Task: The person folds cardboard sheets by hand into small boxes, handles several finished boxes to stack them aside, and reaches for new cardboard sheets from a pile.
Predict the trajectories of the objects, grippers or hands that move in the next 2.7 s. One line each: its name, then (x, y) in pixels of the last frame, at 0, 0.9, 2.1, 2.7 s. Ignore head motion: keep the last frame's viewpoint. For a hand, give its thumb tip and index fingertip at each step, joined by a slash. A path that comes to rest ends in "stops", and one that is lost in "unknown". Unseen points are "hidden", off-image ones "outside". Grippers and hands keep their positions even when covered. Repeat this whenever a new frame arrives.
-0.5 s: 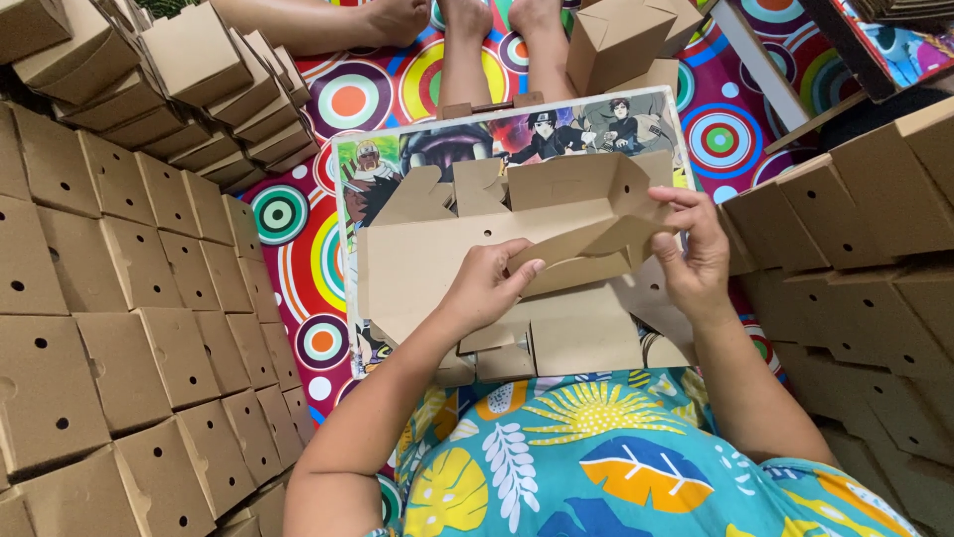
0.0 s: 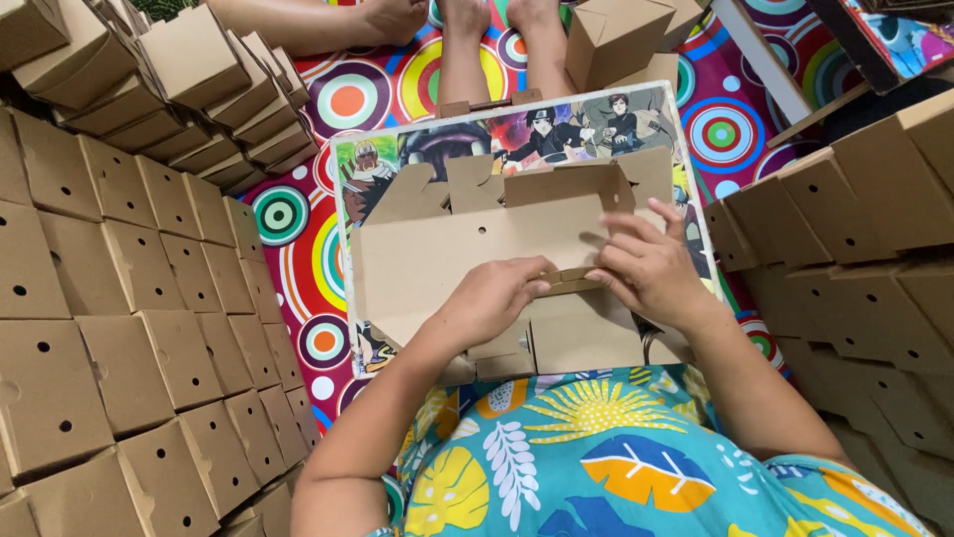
brown cardboard box with lid flaps: (560, 231) (565, 211) (525, 289) (549, 249)
left hand: (544, 295)/(548, 274) (539, 266)/(532, 264) (431, 274)/(464, 269) (544, 312)/(520, 246)
right hand: (586, 273)/(600, 265) (584, 267)/(597, 264) (566, 333)/(609, 230) (584, 308)/(581, 210)

